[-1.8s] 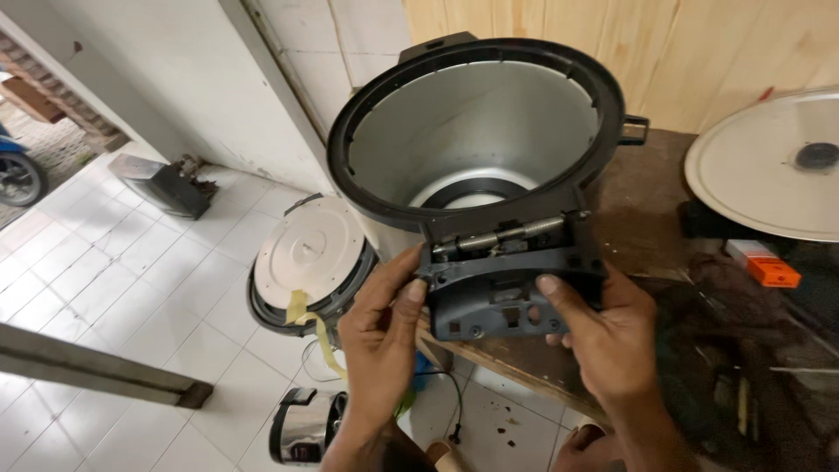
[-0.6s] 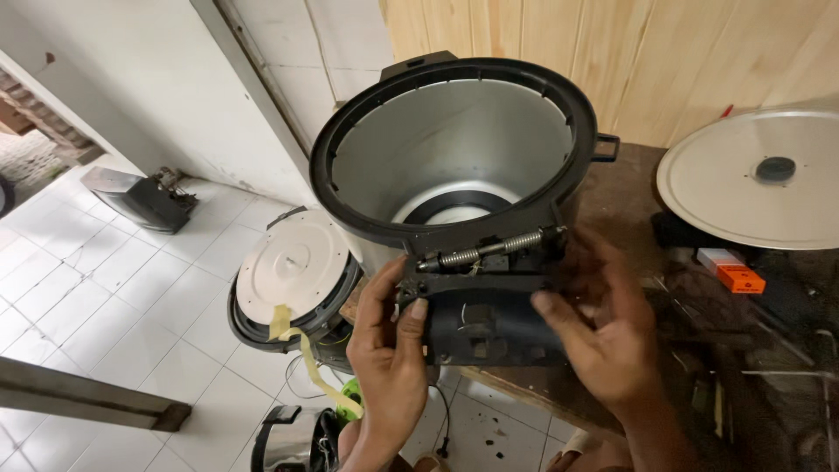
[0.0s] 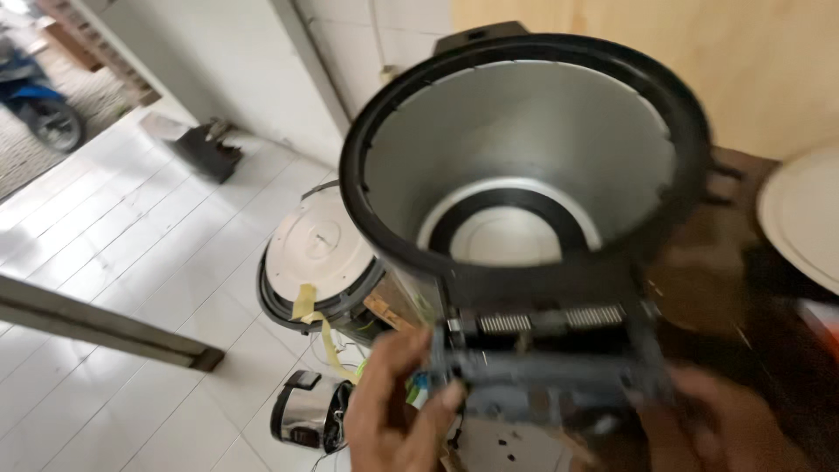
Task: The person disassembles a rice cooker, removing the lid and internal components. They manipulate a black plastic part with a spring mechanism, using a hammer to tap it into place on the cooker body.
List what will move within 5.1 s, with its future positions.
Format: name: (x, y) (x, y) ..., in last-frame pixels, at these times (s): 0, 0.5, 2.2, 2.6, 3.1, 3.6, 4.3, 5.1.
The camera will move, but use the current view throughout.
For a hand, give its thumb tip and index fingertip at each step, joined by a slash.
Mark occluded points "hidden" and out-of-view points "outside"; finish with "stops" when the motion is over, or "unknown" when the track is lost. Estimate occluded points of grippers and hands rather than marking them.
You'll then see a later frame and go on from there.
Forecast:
black plastic hinge cover: (551, 393) (545, 394) (439, 307) (417, 301) (433, 300) (428, 308) (433, 304) (434, 313)
left hand: (456, 387)/(433, 338) (436, 394)/(429, 355) (358, 279)/(368, 256) (341, 268)/(355, 246) (371, 284)/(368, 249) (364, 281)/(360, 246) (367, 284)/(363, 258) (348, 273)/(361, 250)
right hand: (654, 398)/(667, 377) (633, 325)/(626, 266) outside outside/(811, 138) (495, 335)/(526, 330) (521, 324)/(533, 319) (498, 338)/(550, 297) (507, 358)/(525, 400)

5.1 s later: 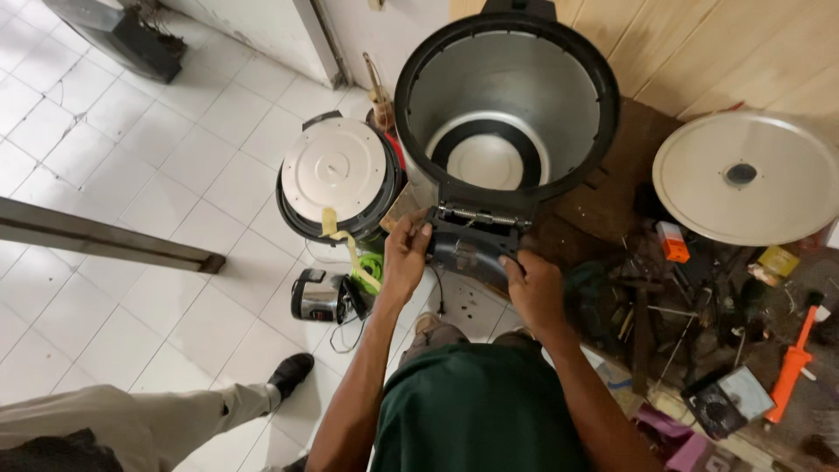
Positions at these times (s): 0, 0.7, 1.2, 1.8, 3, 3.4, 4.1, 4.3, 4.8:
black plastic hinge cover: (472, 249) (475, 246) (475, 249) (484, 255) (490, 247) (490, 254) (506, 184) (500, 185) (499, 178)
left hand: (427, 229)/(429, 213) (433, 226)/(430, 206) (436, 230)/(433, 211) (450, 243)/(438, 221) (462, 217)/(448, 207) (450, 230)/(445, 214) (462, 202)/(451, 200) (465, 205)/(454, 199) (457, 202)/(447, 210)
right hand: (508, 270)/(515, 289) (516, 263)/(532, 287) (509, 276)/(517, 285) (521, 272)/(518, 264) (526, 258)/(528, 254) (533, 249)/(543, 238) (557, 215)/(548, 206) (536, 227)/(542, 197) (532, 212)/(536, 194)

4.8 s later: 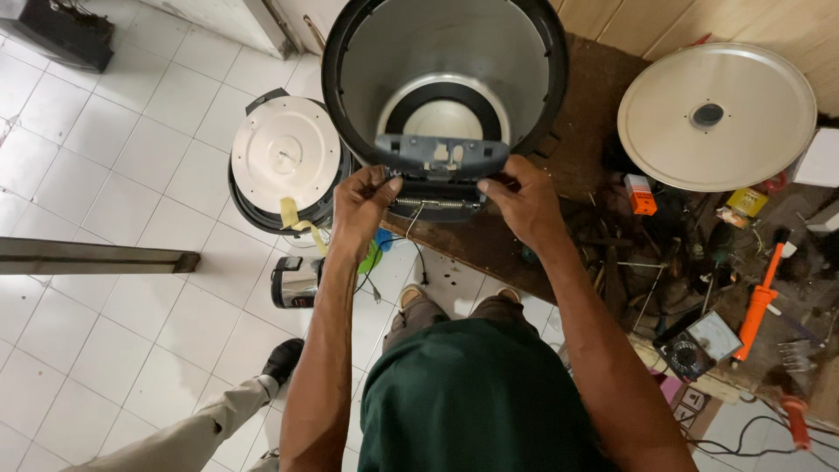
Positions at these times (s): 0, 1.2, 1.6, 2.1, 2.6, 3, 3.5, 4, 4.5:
black plastic hinge cover: (442, 156) (437, 155) (436, 157) (438, 162) (436, 159) (431, 166) (438, 164) (420, 152) (431, 162)
left hand: (400, 187)/(391, 197) (388, 193)/(392, 182) (389, 197)/(388, 191) (386, 197)/(387, 195) (395, 193)/(384, 196) (390, 202)/(379, 199) (393, 197)/(376, 202) (389, 195)/(378, 196) (393, 198)/(369, 205)
right hand: (481, 190)/(484, 169) (477, 179)/(474, 166) (473, 187)/(476, 175) (476, 190)/(475, 173) (480, 188)/(481, 165) (528, 240)/(527, 236) (523, 259)/(519, 247) (530, 298)/(540, 281) (579, 287)/(596, 288)

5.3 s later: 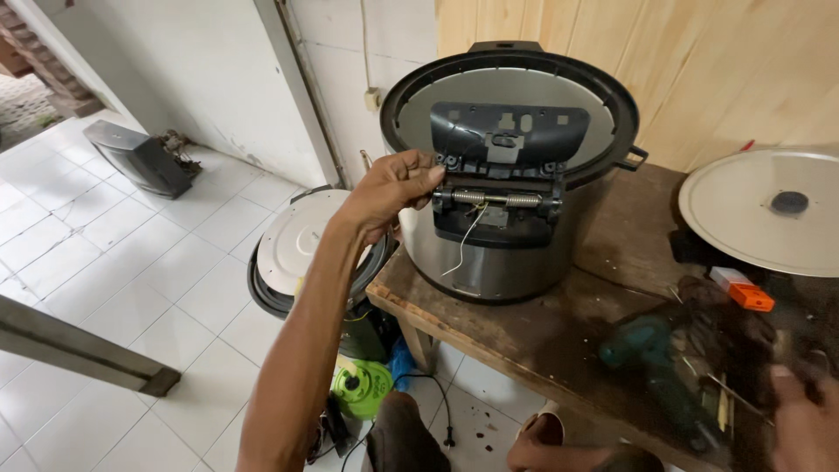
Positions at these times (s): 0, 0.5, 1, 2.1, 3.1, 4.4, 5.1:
black plastic hinge cover: (506, 136) (508, 135) (471, 90) (478, 89) (474, 84) (520, 144) (518, 154)
hammer with wooden handle: (784, 367) (689, 391) (607, 296) (597, 276) (659, 333) hidden hidden
left hand: (448, 181)/(415, 188) (460, 184)/(447, 181) (451, 132)/(444, 122) (451, 141)/(448, 138) (445, 139)/(442, 136) (462, 174)/(457, 160) (462, 199)/(447, 183)
right hand: (782, 373)/(801, 372) (728, 354)/(697, 358) (612, 274)/(599, 276) (590, 259)/(585, 242) (654, 293)/(668, 290) (580, 185)/(570, 171) (575, 176)/(562, 162)

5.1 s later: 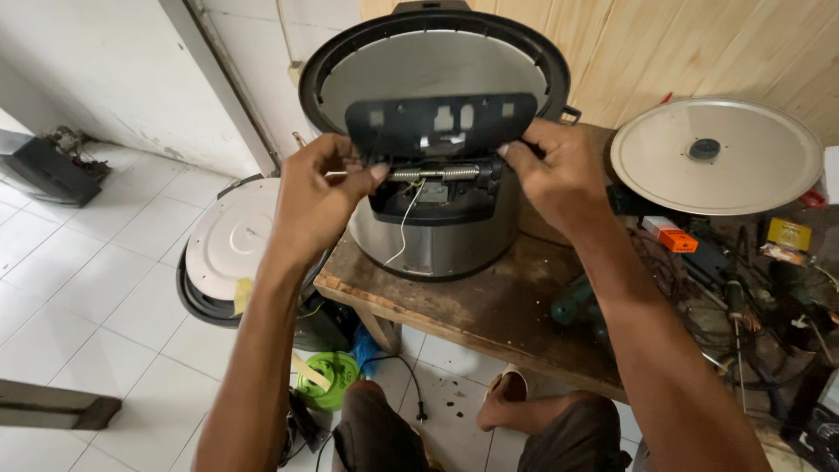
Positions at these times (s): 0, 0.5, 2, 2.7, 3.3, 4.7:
black plastic hinge cover: (442, 127) (445, 141) (435, 110) (436, 111) (429, 116) (423, 110)
left hand: (387, 182)/(370, 165) (389, 179)/(377, 160) (375, 164)/(370, 132) (366, 163)/(360, 123) (362, 179)/(365, 136) (362, 169)/(346, 130)
right hand: (503, 146)/(488, 132) (502, 141)/(489, 135) (494, 154)/(494, 138) (497, 149)/(500, 137) (492, 151)/(492, 147) (515, 191)/(515, 164)

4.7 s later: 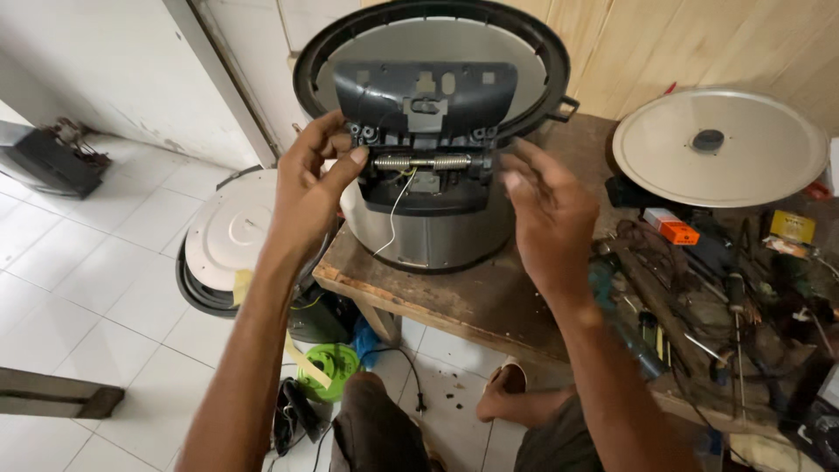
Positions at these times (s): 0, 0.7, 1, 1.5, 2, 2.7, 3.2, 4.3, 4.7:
black plastic hinge cover: (423, 100) (381, 107) (338, 96) (320, 94) (513, 116) (527, 119) (539, 124) (544, 123) (545, 130)
steel rice cooker body with black rim: (430, 135) (430, 135) (430, 135) (430, 135) (459, 131) (450, 136) stops
left hand: (362, 158)/(346, 120) (346, 156)/(357, 167) (315, 134)/(331, 144) (316, 126)/(327, 135) (479, 222)/(446, 188) (491, 240)/(476, 200) (493, 217)/(470, 192) (490, 197)/(475, 198) (485, 196)/(473, 194)
right hand: (515, 181)/(515, 154) (464, 225)/(482, 188) (437, 231)/(436, 199) (417, 238)/(421, 202) (559, 223)/(589, 178) (589, 170)/(580, 175) (599, 169)/(592, 175) (629, 177)/(628, 167) (586, 152)/(586, 144)

